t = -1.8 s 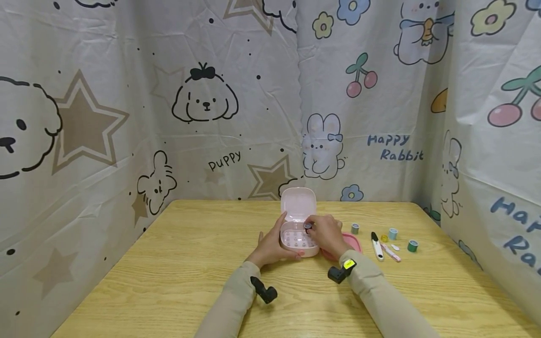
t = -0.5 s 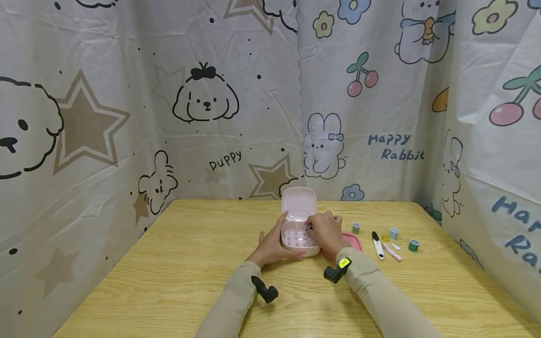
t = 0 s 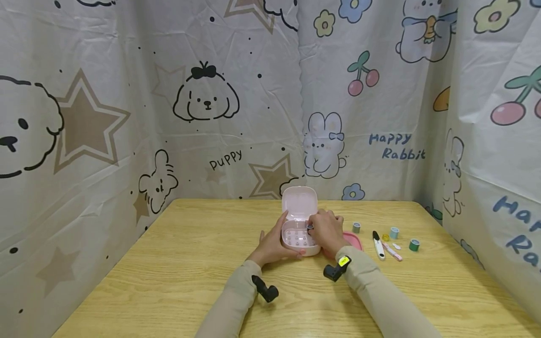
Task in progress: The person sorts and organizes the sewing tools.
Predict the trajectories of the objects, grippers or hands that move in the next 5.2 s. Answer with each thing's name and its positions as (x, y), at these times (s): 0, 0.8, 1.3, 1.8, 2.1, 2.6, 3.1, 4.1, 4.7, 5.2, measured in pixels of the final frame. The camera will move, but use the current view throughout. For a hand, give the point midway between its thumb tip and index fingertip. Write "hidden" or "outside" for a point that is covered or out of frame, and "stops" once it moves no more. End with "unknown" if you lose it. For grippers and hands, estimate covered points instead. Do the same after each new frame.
right hand: (307, 227) (308, 227) (308, 227) (309, 222) (313, 220) (323, 213) (337, 209) (352, 221) stops

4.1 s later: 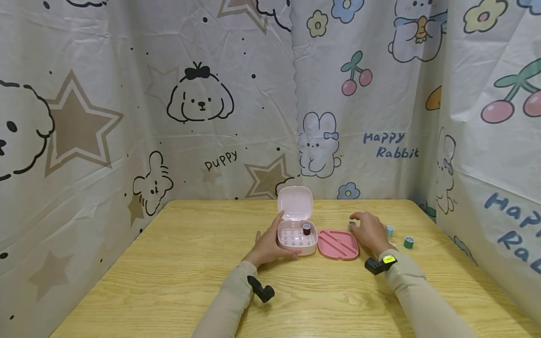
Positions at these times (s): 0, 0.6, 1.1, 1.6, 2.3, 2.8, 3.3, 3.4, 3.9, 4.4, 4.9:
gray thread spool: (352, 225) (350, 225) (353, 224) (353, 224) (354, 221) (348, 214) (345, 213) (344, 213) (339, 211) (330, 208) (324, 210)
right hand: (347, 220) (347, 221) (347, 222) (350, 223) (349, 217) (342, 212) (339, 210) (338, 211) (334, 208) (326, 206) (320, 208)

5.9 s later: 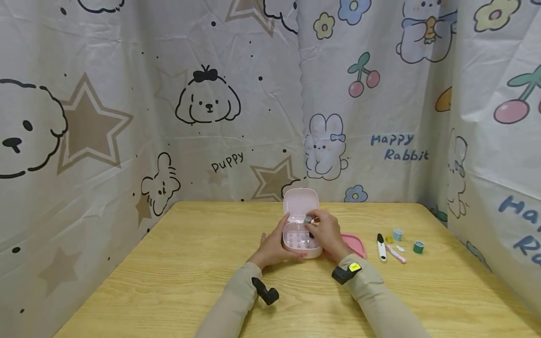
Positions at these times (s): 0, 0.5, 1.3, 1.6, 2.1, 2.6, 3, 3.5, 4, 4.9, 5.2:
gray thread spool: (308, 220) (306, 223) (305, 228) (304, 228) stops
right hand: (304, 219) (303, 222) (302, 228) (302, 229) (302, 229) (302, 230) (303, 231) (303, 231) (304, 228) (316, 212) (327, 209)

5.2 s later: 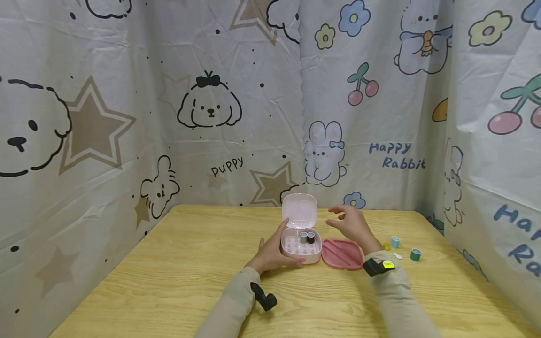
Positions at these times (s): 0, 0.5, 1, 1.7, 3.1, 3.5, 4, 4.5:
light blue thread spool: (395, 242) (395, 242) (395, 242) (395, 242) (395, 239) (397, 233) (394, 228) (387, 221)
right hand: (325, 214) (350, 208) (378, 210) (389, 229) (390, 237) (390, 231) (388, 225) (381, 218)

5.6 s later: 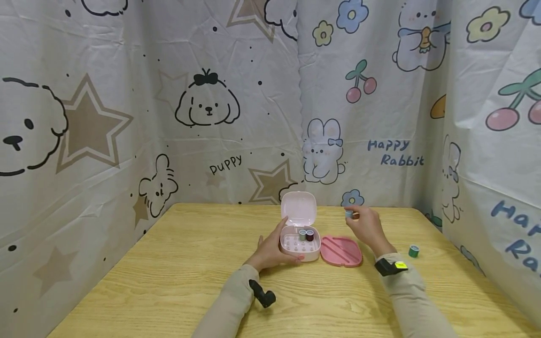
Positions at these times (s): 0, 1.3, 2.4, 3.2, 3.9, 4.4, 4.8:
light blue thread spool: (349, 214) (315, 216) (294, 229) (296, 231) stops
right hand: (343, 211) (310, 214) (291, 228) (292, 231) stops

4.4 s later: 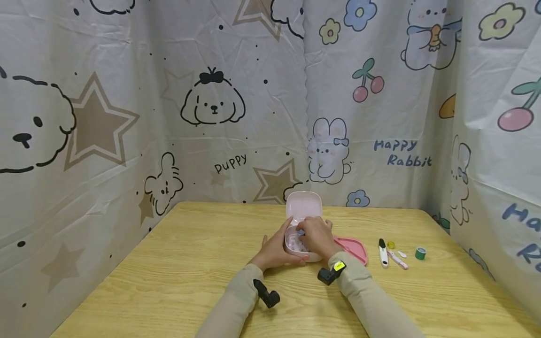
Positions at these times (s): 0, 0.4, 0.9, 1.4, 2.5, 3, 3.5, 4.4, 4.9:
right hand: (297, 233) (297, 233) (298, 232) (297, 232) (324, 220) (351, 216) (382, 221) (415, 241) (411, 247)

